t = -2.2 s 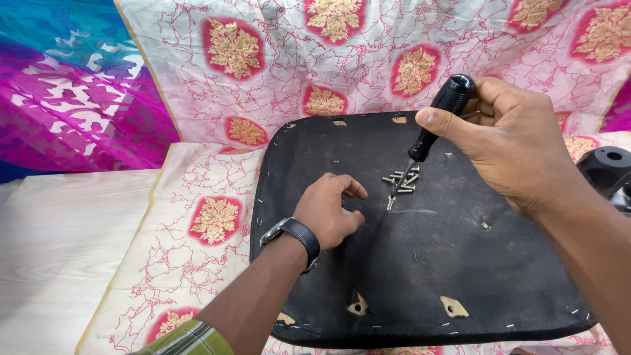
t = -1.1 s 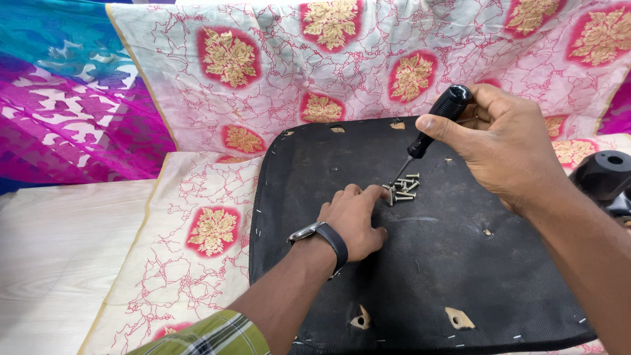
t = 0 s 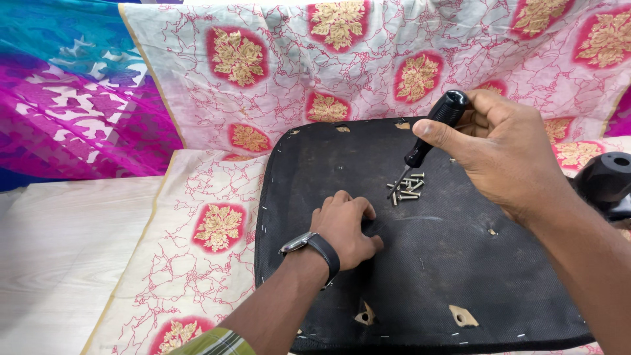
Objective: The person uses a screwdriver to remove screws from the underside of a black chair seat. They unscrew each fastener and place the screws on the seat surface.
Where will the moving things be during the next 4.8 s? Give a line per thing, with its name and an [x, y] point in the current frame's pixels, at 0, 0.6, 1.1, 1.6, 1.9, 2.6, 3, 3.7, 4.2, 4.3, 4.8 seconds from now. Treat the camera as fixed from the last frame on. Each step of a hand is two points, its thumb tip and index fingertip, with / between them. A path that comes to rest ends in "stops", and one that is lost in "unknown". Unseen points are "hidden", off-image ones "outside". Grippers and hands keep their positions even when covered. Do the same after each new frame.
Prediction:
black-handled screwdriver: [427, 143] [390, 178] [390, 194] [389, 206] [364, 215] [337, 217] [321, 240] [294, 264] [286, 275] [283, 276] [274, 275]
left hand: [380, 245]/[368, 217] [337, 258]/[327, 228] [336, 263]/[328, 231] [317, 267]/[317, 242] [303, 270]/[302, 255] [296, 293]/[296, 264] [284, 342]/[281, 294] [282, 322]/[288, 304] [280, 330]/[282, 317] [278, 337]/[279, 319] [288, 324]/[282, 318]
right hand: [424, 130]/[432, 124] [385, 169]/[393, 152] [382, 188]/[390, 169] [377, 205]/[390, 183] [349, 214]/[364, 194] [322, 215]/[338, 198] [306, 238]/[325, 219] [280, 257]/[301, 243] [270, 267]/[290, 255] [267, 266]/[285, 251] [256, 269]/[276, 249]

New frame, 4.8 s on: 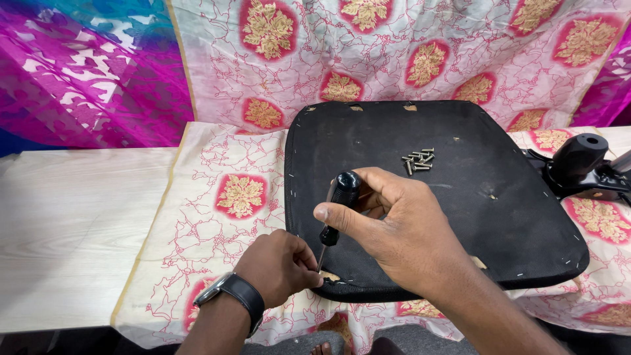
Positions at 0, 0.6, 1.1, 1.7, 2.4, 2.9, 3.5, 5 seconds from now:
black-handled screwdriver: [333, 222] [326, 221] [337, 218] [330, 217] [328, 220] [324, 225] [322, 217] [318, 217]
left hand: [317, 282]/[309, 278] [318, 280]/[309, 275] [309, 295]/[287, 261] [307, 293]/[283, 250] [312, 271]/[308, 268] [307, 277]/[306, 271] [304, 268]/[303, 266] [314, 243]/[320, 225]
right hand: [321, 214]/[330, 201] [317, 209]/[311, 175] [337, 199]/[332, 175] [334, 195]/[329, 175] [330, 207]/[329, 180] [320, 209]/[319, 179] [320, 207]/[319, 175] [318, 206]/[285, 179]

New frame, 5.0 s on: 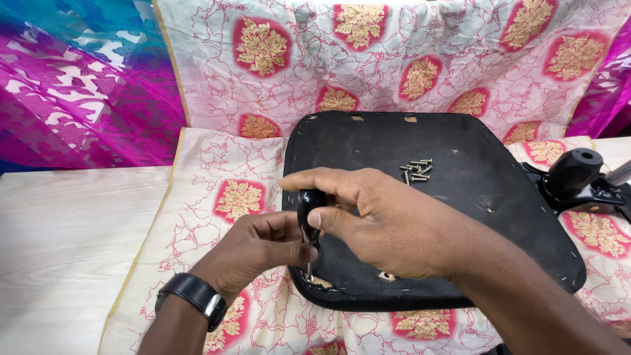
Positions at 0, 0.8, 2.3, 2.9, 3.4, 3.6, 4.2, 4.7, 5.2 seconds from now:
silver screw: [310, 279] [311, 277] [314, 275] [311, 276] [303, 278] [305, 277] [304, 280] [307, 293] [305, 299]
left hand: [308, 254]/[314, 236] [329, 252]/[307, 238] [314, 254]/[300, 247] [321, 256]/[312, 250] [327, 248]/[304, 244] [324, 255]/[301, 247] [320, 246]/[313, 244] [339, 258]/[308, 248] [321, 253]/[314, 246]
right hand: [309, 218]/[277, 191] [305, 205]/[316, 182] [315, 208]/[302, 175] [301, 206]/[300, 188] [310, 199]/[300, 182] [303, 202]/[289, 189] [312, 197]/[297, 187] [307, 225]/[309, 189] [311, 220]/[303, 188]

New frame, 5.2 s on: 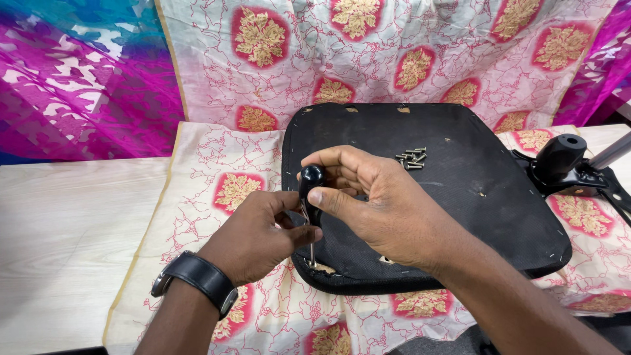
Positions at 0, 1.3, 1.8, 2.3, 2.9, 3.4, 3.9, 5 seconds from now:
black-handled screwdriver: [312, 214] [315, 207] [314, 208] [325, 215] [321, 211] [329, 214] [319, 211] [320, 206]
left hand: [323, 233]/[315, 228] [328, 228]/[305, 224] [316, 234]/[315, 231] [334, 242]/[319, 225] [323, 240]/[315, 233] [335, 242]/[315, 230] [318, 236]/[320, 231] [323, 230]/[320, 222]
right hand: [314, 198]/[305, 169] [293, 187]/[304, 178] [312, 186]/[301, 153] [317, 195]/[318, 187] [329, 192]/[322, 165] [317, 192]/[323, 176] [338, 198]/[323, 157] [307, 190]/[306, 172]

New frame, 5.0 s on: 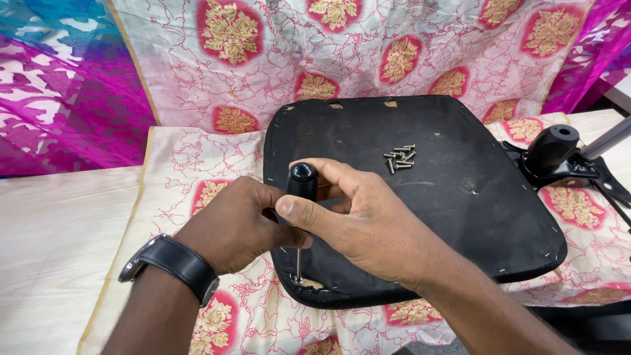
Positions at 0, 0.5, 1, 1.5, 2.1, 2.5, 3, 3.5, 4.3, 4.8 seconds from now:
left hand: [306, 241]/[303, 231] [303, 246]/[292, 238] [316, 247]/[289, 237] [304, 241]/[303, 231] [314, 238]/[292, 214] [297, 242]/[302, 229] [313, 248]/[287, 237] [297, 243]/[285, 242] [309, 242]/[295, 230] [310, 236]/[291, 223]
right hand: [283, 204]/[284, 180] [309, 192]/[303, 159] [292, 195]/[301, 170] [300, 197]/[286, 167] [276, 210]/[282, 201] [294, 207]/[298, 177] [287, 212]/[294, 199] [304, 202]/[298, 174] [300, 193]/[298, 173] [285, 206]/[285, 177]

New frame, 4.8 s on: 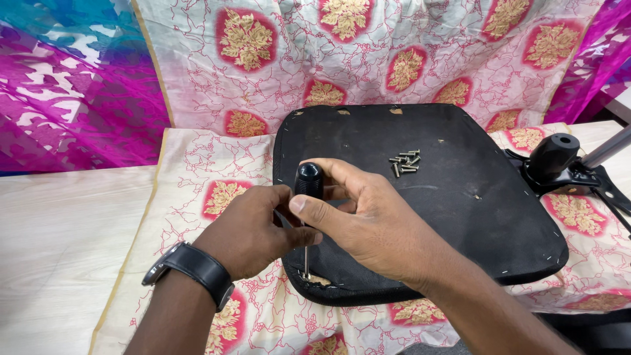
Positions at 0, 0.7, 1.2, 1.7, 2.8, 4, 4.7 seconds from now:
left hand: [319, 237]/[301, 225] [311, 238]/[310, 227] [315, 235]/[307, 227] [323, 243]/[294, 236] [316, 243]/[309, 228] [313, 237]/[303, 233] [316, 234]/[308, 223]
right hand: [299, 206]/[297, 179] [321, 188]/[316, 164] [300, 201]/[305, 170] [307, 196]/[309, 176] [309, 199]/[302, 180] [293, 200]/[291, 181] [284, 192]/[291, 176]

